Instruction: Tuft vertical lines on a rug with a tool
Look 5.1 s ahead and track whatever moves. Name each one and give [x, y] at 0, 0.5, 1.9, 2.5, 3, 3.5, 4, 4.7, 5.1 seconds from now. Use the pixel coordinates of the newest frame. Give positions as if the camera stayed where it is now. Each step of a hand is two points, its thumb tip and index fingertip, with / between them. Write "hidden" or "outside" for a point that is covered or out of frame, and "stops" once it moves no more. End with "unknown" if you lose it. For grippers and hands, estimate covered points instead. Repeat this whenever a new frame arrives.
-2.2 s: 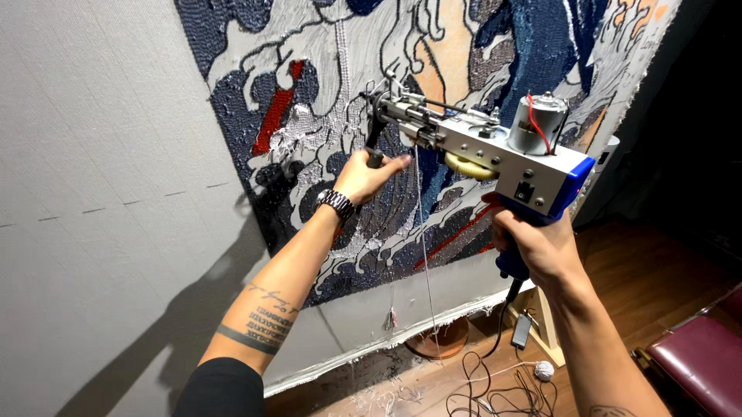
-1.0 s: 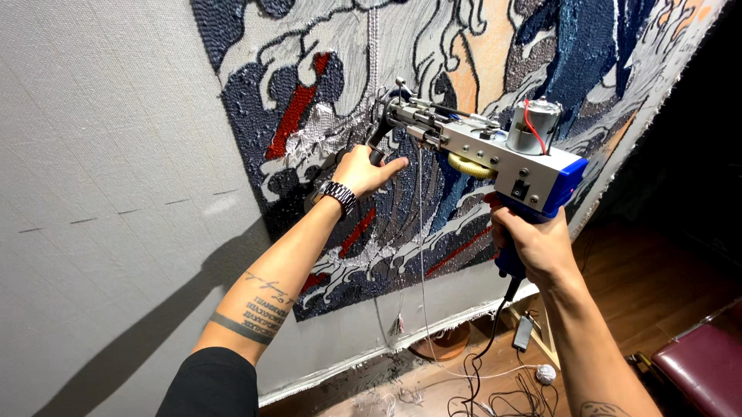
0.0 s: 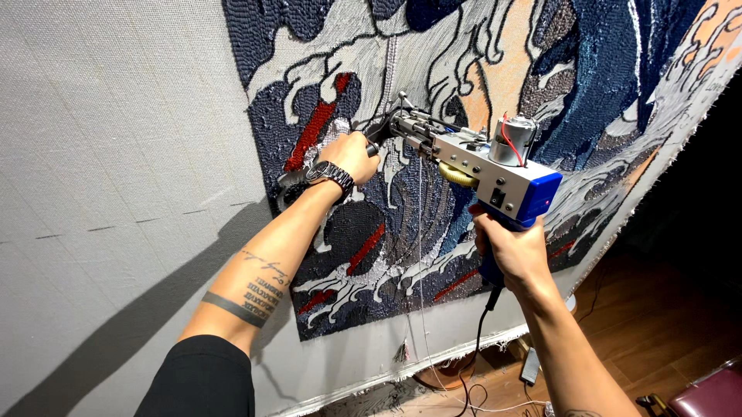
silver and blue tufting gun: [481, 168] [480, 160] [488, 131] [497, 113] [500, 96] [525, 113] [572, 130] [601, 125] [580, 153]
white yarn strand: [420, 237] [420, 237] [420, 237] [420, 237] [420, 237] [420, 237] [454, 198] [466, 206] [464, 229]
left hand: [377, 159]/[365, 162] [377, 146]/[364, 149] [375, 107]/[360, 108] [374, 85]/[363, 80] [373, 73]/[361, 68] [444, 129]/[409, 85] [485, 118]/[480, 122] [497, 115]/[494, 106] [489, 159]/[483, 156]
right hand: [477, 221]/[477, 231] [476, 210]/[472, 209] [480, 189]/[476, 185] [492, 163]/[490, 160] [492, 151]/[490, 153] [510, 172]/[513, 180] [548, 191]/[555, 180] [568, 191]/[564, 177] [558, 214]/[561, 201]

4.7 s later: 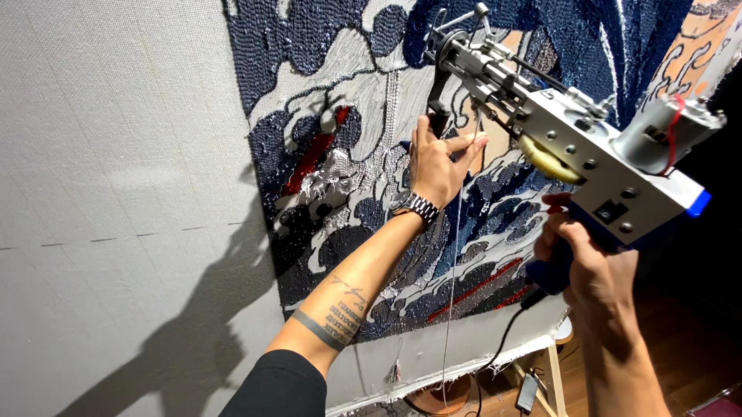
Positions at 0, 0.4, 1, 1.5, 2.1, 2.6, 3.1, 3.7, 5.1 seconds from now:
silver and blue tufting gun: [580, 156] [562, 181] [531, 203] [519, 202] [501, 195] [475, 196] [469, 195] [469, 188] [469, 181]
white yarn strand: [457, 232] [456, 253] [442, 273] [435, 270] [428, 268] [445, 224] stops
left hand: [484, 144]/[481, 136] [478, 185]/[472, 182] [468, 221]/[464, 218] [464, 224]/[456, 223] [453, 223]/[442, 220] [401, 209]/[402, 203] [353, 185]/[362, 178] [348, 171]/[361, 158] [356, 140]/[345, 133]
right hand: [553, 218]/[548, 204] [544, 239]/[547, 227] [525, 259]/[522, 251] [513, 256]/[516, 251] [495, 245]/[499, 266] [472, 244]/[473, 260] [464, 242]/[457, 238] [464, 235]/[459, 243] [456, 227]/[453, 239]

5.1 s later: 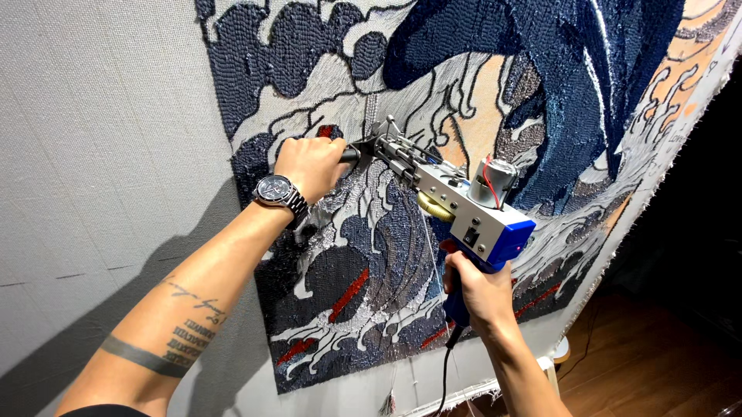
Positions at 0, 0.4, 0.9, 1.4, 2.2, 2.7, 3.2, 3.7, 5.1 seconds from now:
silver and blue tufting gun: [459, 206] [457, 209] [458, 206] [454, 216] [459, 214] [511, 239] [534, 244] [548, 247] [488, 213]
left hand: [345, 163]/[334, 156] [342, 163]/[335, 154] [342, 161]/[337, 150] [346, 178]/[340, 174] [352, 187]/[347, 183] [389, 178]/[366, 166] [392, 139]/[399, 140] [383, 153]/[379, 146] [408, 193]/[398, 197]
right hand: [446, 254]/[443, 267] [443, 256]/[443, 278] [448, 256]/[439, 255] [442, 270]/[441, 300] [448, 265]/[446, 290] [498, 293]/[492, 279] [522, 301]/[524, 333] [531, 304]/[530, 338] [473, 264]/[475, 274]

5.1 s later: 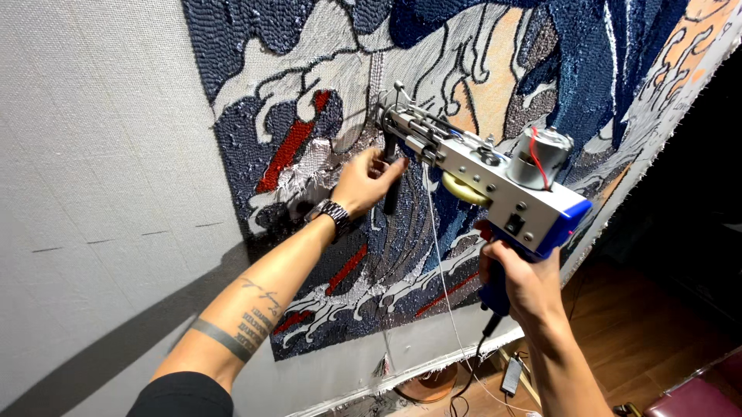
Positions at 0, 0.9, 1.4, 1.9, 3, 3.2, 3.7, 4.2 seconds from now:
silver and blue tufting gun: [493, 188] [471, 172] [475, 157] [473, 162] [580, 208] [582, 203] [550, 189] [541, 183]
white yarn strand: [437, 249] [437, 249] [437, 249] [437, 249] [467, 254] [463, 257] [434, 263] [429, 260]
left hand: [406, 166]/[394, 170] [377, 145]/[357, 164] [377, 129]/[356, 148] [379, 132]/[358, 151] [471, 170]/[476, 167] [469, 176]/[470, 172] [444, 191]/[442, 188] [434, 195]/[431, 192]
right hand: [479, 243]/[481, 253] [458, 230]/[454, 250] [464, 217]/[461, 235] [461, 224]/[462, 238] [558, 274]/[538, 242] [560, 273]/[550, 258] [536, 256]/[531, 239] [520, 251]/[521, 248]

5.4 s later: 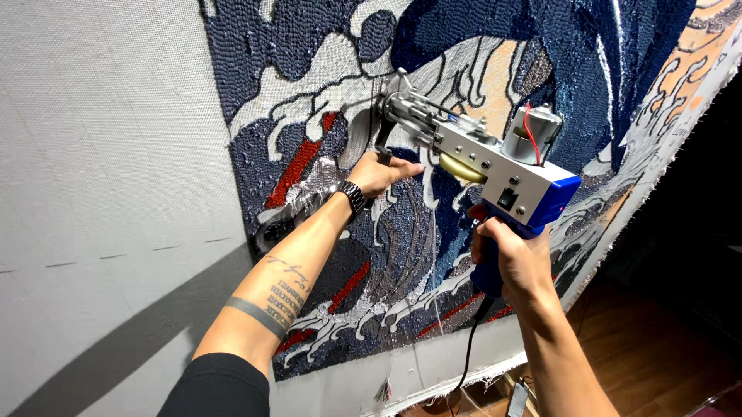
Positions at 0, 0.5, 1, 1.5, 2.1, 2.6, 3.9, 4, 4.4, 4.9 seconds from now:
silver and blue tufting gun: [488, 166] [490, 151] [521, 177] [561, 196] [584, 218] [585, 247] [584, 282] [584, 286] [576, 284] [554, 270]
white yarn strand: [434, 249] [434, 249] [434, 249] [466, 246] [466, 258] [466, 267] [485, 326] [484, 325] [474, 326] [453, 321]
left hand: [421, 168]/[411, 167] [418, 156]/[408, 155] [434, 163]/[398, 148] [473, 175]/[466, 168] [494, 176]/[487, 175] [499, 194]/[493, 184] [486, 240]/[474, 239] [484, 243]/[472, 242] [480, 253]/[469, 253] [464, 252]/[455, 254]
right hand: [477, 227]/[470, 215] [479, 215]/[472, 205] [504, 229]/[501, 257] [533, 254]/[527, 276] [554, 282]/[556, 256] [546, 303]/[539, 273] [576, 342]/[558, 311] [584, 345]/[564, 316] [566, 346]/[545, 322] [543, 334]/[536, 337]

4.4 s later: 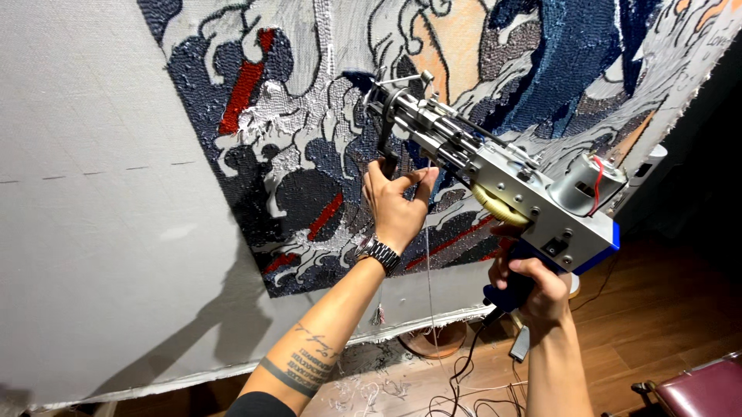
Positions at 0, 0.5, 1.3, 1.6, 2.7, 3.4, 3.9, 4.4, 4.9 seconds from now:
silver and blue tufting gun: [530, 206] [511, 194] [528, 192] [538, 195] [500, 175] [507, 178] [501, 175] [489, 164] [474, 160]
white yarn strand: [428, 249] [412, 246] [436, 225] [436, 225] [409, 225] [410, 229] [405, 222] [387, 213] [387, 213]
left hand: [434, 177]/[428, 179] [421, 177]/[415, 180] [344, 54]/[348, 56] [361, 95]/[355, 103] [423, 159]/[425, 155] [427, 175]/[428, 171] [426, 172]/[425, 159] [394, 163]/[379, 156] [399, 164]/[375, 154]
right hand: [514, 267]/[498, 246] [496, 258]/[490, 261] [508, 251]/[503, 264] [517, 253]/[503, 257] [482, 236]/[491, 240] [489, 240]/[493, 242] [485, 236]/[494, 237] [475, 228]/[470, 238] [450, 215]/[445, 231]

